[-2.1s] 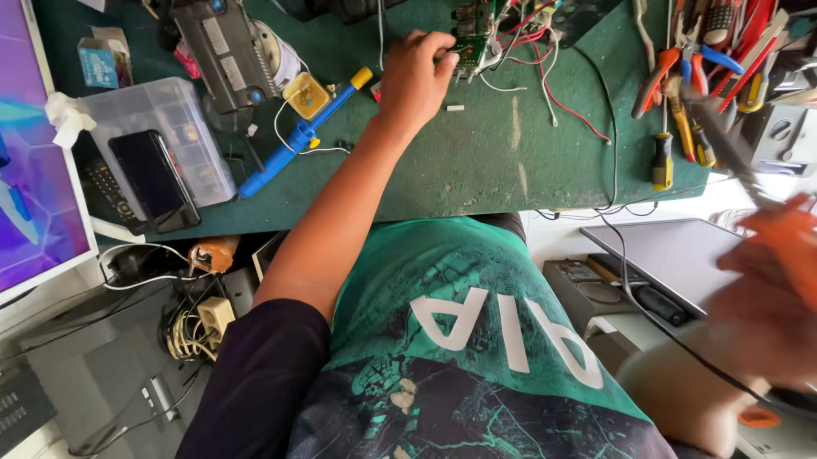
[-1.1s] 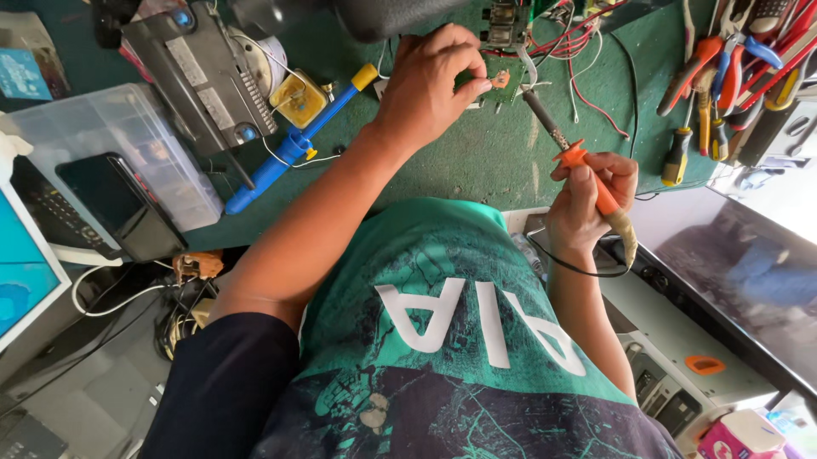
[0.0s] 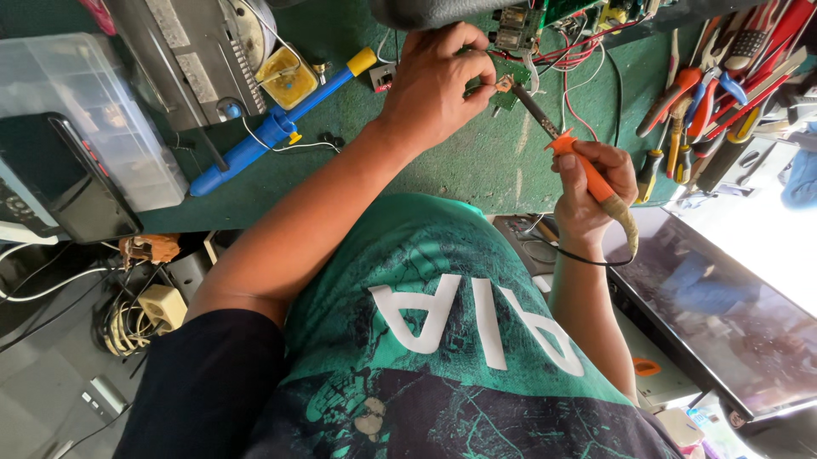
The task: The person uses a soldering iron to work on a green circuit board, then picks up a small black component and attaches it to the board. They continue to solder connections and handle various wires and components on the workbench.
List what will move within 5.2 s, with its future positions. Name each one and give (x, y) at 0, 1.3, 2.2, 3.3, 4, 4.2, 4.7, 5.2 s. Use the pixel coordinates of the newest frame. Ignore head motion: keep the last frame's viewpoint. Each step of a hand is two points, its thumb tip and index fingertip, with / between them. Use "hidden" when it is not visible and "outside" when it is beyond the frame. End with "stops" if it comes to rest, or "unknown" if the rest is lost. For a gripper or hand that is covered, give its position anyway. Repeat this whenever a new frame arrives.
left hand: (487, 86)/(484, 85) (479, 90)/(478, 92) (480, 87)/(478, 91) (479, 86)/(478, 89) (479, 88)/(473, 84) (478, 88)/(474, 85) (476, 88)/(472, 85) (465, 59)/(472, 29)
right hand: (571, 154)/(580, 152) (565, 152)/(577, 145) (565, 147)/(578, 140) (567, 146)/(579, 140) (566, 146)/(579, 138) (566, 147)/(580, 139) (571, 150)/(582, 143) (582, 147)/(594, 141)

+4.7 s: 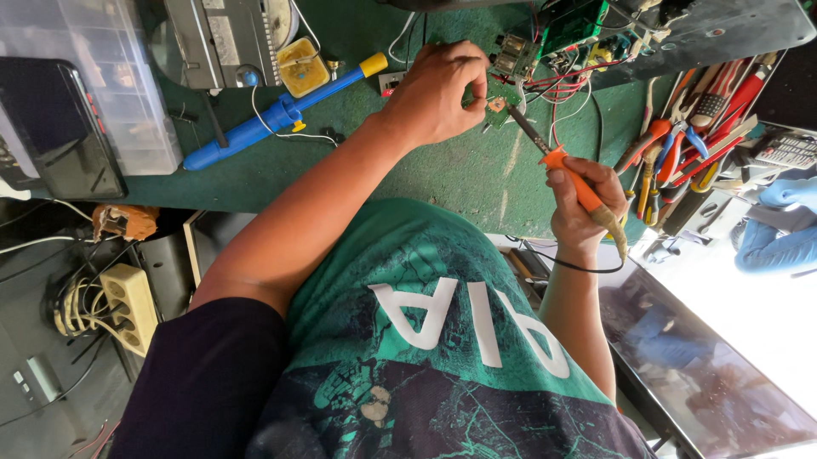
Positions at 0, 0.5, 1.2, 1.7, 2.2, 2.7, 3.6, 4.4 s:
orange-handled soldering iron: (558, 161) (566, 160) (574, 155) (568, 148) (555, 146) (542, 135) (537, 133) (536, 132)
left hand: (478, 104)/(475, 100) (472, 76)/(481, 49) (489, 57)/(483, 46) (467, 69)/(458, 72) (467, 91)/(461, 89) stops
right hand: (559, 169)/(569, 165) (569, 167)/(580, 164) (579, 165)/(586, 161) (575, 156)/(582, 155) (563, 153)/(571, 151) (547, 141)/(556, 138) (542, 139)/(551, 134) (539, 140)/(549, 134)

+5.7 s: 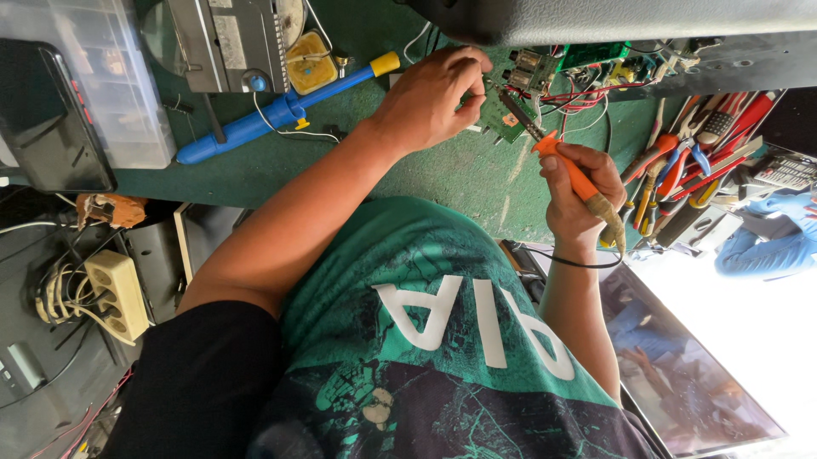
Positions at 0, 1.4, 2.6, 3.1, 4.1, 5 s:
orange-handled soldering iron: (549, 147) (582, 177) (593, 269) (598, 255) (590, 234) (585, 238)
long green circuit board: (494, 110) (489, 84) (495, 77) (515, 133) (503, 115) (495, 112)
left hand: (476, 99)/(471, 95) (463, 128)/(455, 130) (443, 68)/(469, 31) (467, 122)/(482, 105) (451, 82)/(458, 81) (445, 79)/(464, 79)
right hand: (553, 155)/(561, 150) (590, 191)/(595, 187) (601, 283)/(600, 277) (608, 273)/(606, 262) (601, 250)/(598, 239) (596, 254)/(594, 245)

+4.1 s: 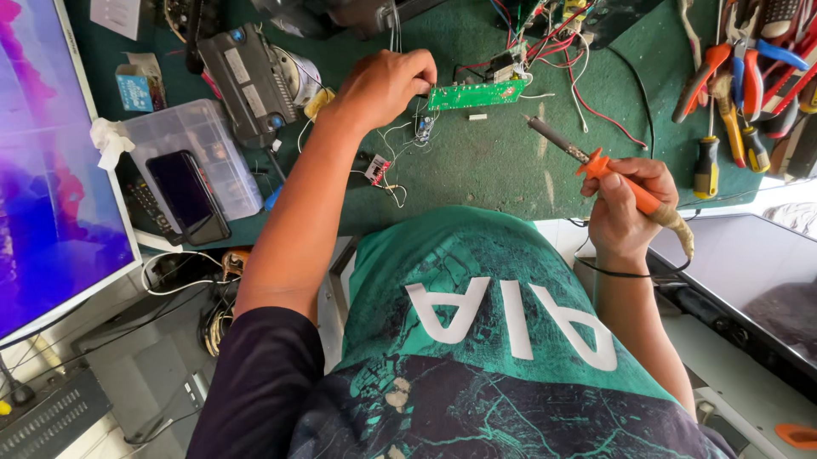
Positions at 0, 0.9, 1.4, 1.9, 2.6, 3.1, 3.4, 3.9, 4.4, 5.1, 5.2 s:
orange-handled soldering iron: (597, 166) (595, 172) (593, 174) (583, 173) (535, 127) (520, 127) (515, 128) stops
right hand: (612, 176)/(614, 170) (609, 182)/(612, 178) (605, 182)/(609, 178) (597, 182)/(598, 178) (550, 127)/(555, 131) (533, 129)/(538, 129) (527, 131)/(531, 128) stops

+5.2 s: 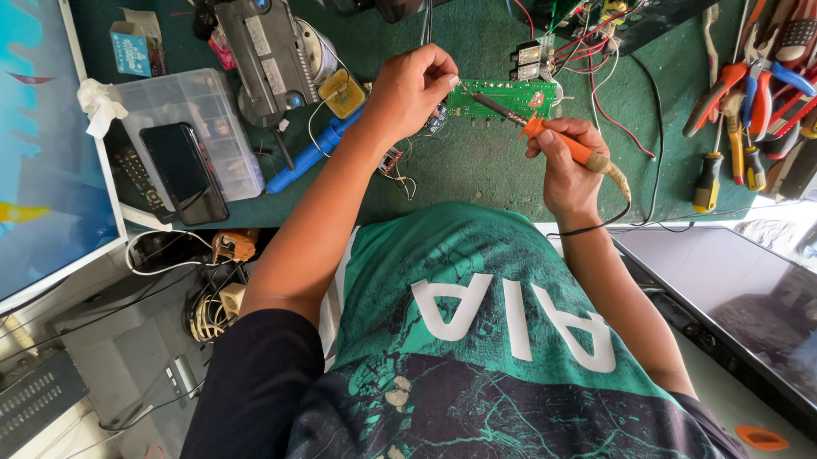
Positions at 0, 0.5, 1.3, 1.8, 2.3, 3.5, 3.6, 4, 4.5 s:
orange-handled soldering iron: (535, 126) (536, 126) (536, 123) (536, 124) (536, 124) (588, 155) (603, 167) (681, 203) outside
left hand: (453, 79)/(450, 84) (454, 79)/(450, 82) (453, 80)/(452, 83) (456, 87)/(456, 87) (452, 79)/(452, 84) (407, 80)/(407, 78) (405, 82)/(406, 57) (465, 103)/(485, 64) (484, 127)/(491, 101)
right hand: (545, 133)/(549, 129) (546, 131)/(549, 127) (548, 126)/(550, 124) (547, 128)/(551, 124) (549, 128)/(550, 124) (605, 161)/(601, 158) (619, 175)/(617, 173) (714, 221)/(690, 211) (782, 148)/outside

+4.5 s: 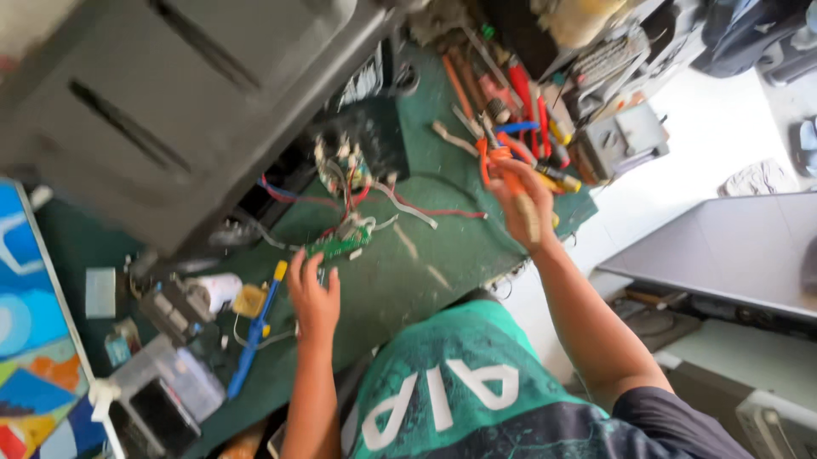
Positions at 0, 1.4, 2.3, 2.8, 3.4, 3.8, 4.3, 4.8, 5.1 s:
long green circuit board: (340, 242) (340, 242) (328, 248) (300, 229) (304, 228) (306, 230) (300, 227) (301, 223) (291, 225)
left hand: (332, 270)/(320, 255) (374, 329)/(366, 321) (320, 273)/(304, 247) (278, 244)/(295, 244) (279, 246)/(294, 242) (280, 242)/(295, 239) (273, 240)/(290, 238) (273, 238)/(288, 232) (268, 242)/(282, 241)
right hand: (488, 181)/(495, 159) (398, 218)/(402, 216) (353, 246)/(353, 251) (337, 269)/(340, 265) (344, 253)/(344, 249) (321, 308)/(310, 304) (357, 296)/(350, 292) (328, 296)/(308, 269) (341, 311)/(350, 302)

